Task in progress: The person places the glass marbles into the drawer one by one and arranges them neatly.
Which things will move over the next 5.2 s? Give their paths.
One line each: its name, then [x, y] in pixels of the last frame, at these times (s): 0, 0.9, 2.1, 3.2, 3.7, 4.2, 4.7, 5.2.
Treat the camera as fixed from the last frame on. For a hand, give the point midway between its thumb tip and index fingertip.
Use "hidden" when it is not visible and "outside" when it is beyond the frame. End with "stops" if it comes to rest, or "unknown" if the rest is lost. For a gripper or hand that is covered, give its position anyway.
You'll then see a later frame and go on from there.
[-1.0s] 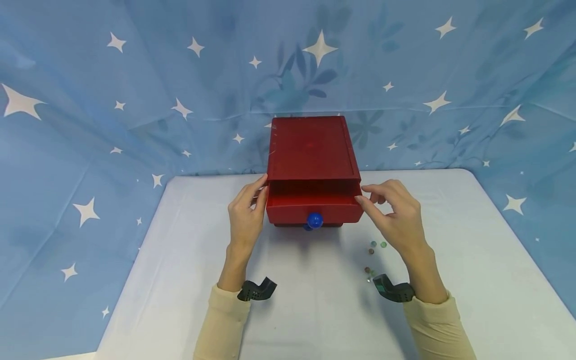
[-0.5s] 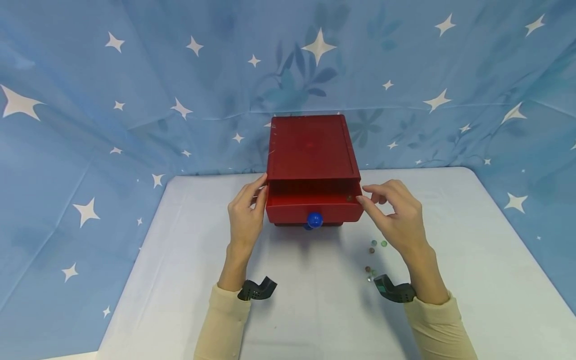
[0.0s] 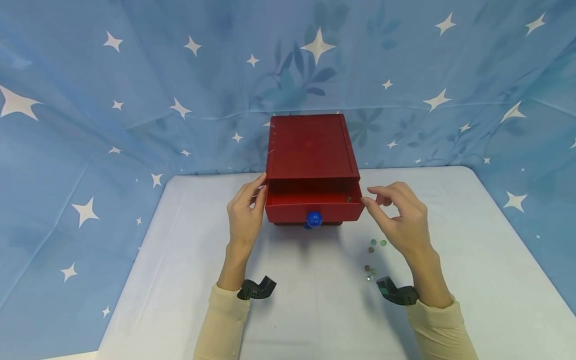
right hand: [371, 196] [380, 203] [383, 215] [383, 222] [382, 226] [379, 234] [377, 240] [379, 242]

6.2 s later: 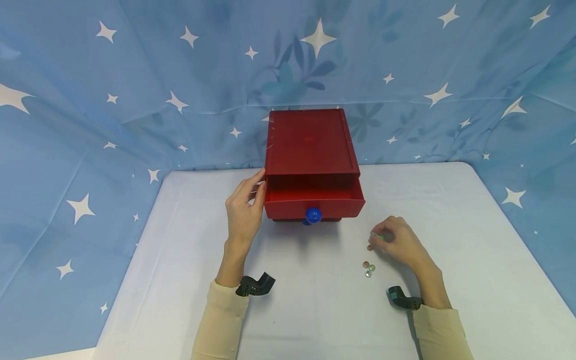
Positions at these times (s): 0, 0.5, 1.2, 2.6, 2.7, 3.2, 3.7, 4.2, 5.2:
blue-green glass marble: [372, 236] [373, 233] [375, 227] [379, 224] [379, 225] [379, 223] [380, 223] [379, 223] [380, 209]
right hand: [379, 237] [379, 234] [380, 230] [384, 226] [384, 227] [384, 226] [384, 227] [382, 225] [386, 210]

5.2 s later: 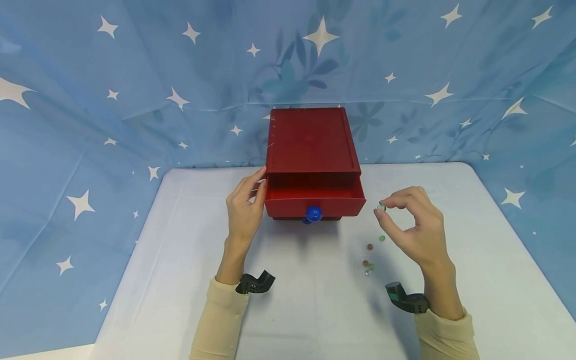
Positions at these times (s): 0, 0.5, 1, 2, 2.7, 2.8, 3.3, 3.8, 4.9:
blue-green glass marble: [382, 208] [374, 196] [365, 189] hidden hidden hidden hidden hidden hidden
right hand: [387, 209] [379, 199] [370, 191] [350, 186] [362, 183] [365, 182] [373, 184] [374, 189] [380, 203]

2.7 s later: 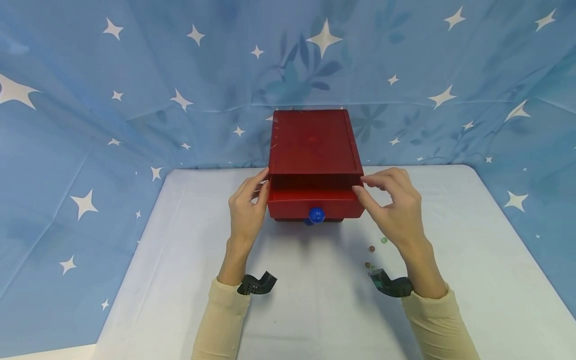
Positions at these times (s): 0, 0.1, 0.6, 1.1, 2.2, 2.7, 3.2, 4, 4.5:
right hand: [365, 184] [368, 184] [376, 186] [377, 190] [383, 204] [383, 210] [383, 215] [385, 223] [385, 230]

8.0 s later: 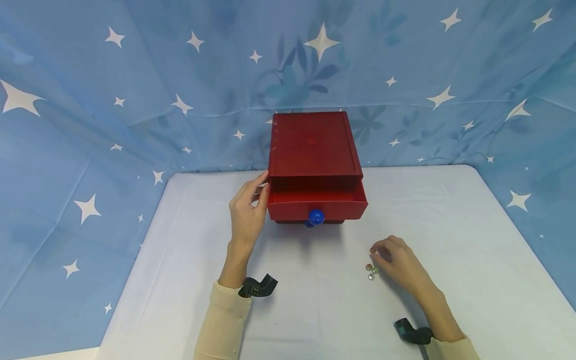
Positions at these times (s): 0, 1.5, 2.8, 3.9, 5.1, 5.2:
reddish-brown glass marble: [372, 251] [372, 251] [374, 246] [375, 243] [371, 232] [370, 231]
right hand: [378, 255] [379, 252] [380, 250] [380, 247] [376, 235] [376, 234]

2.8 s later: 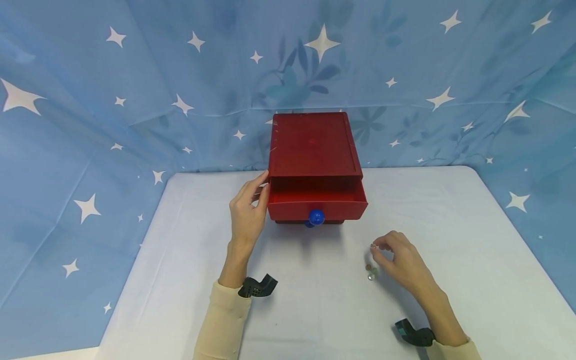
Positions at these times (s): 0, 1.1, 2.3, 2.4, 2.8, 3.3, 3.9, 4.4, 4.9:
reddish-brown glass marble: [373, 246] [375, 243] [371, 232] [370, 231] [368, 230] [368, 226] [368, 221] [366, 216] [363, 209]
right hand: [380, 250] [380, 247] [376, 235] [375, 235] [373, 233] [373, 229] [374, 226] [372, 220] [369, 213]

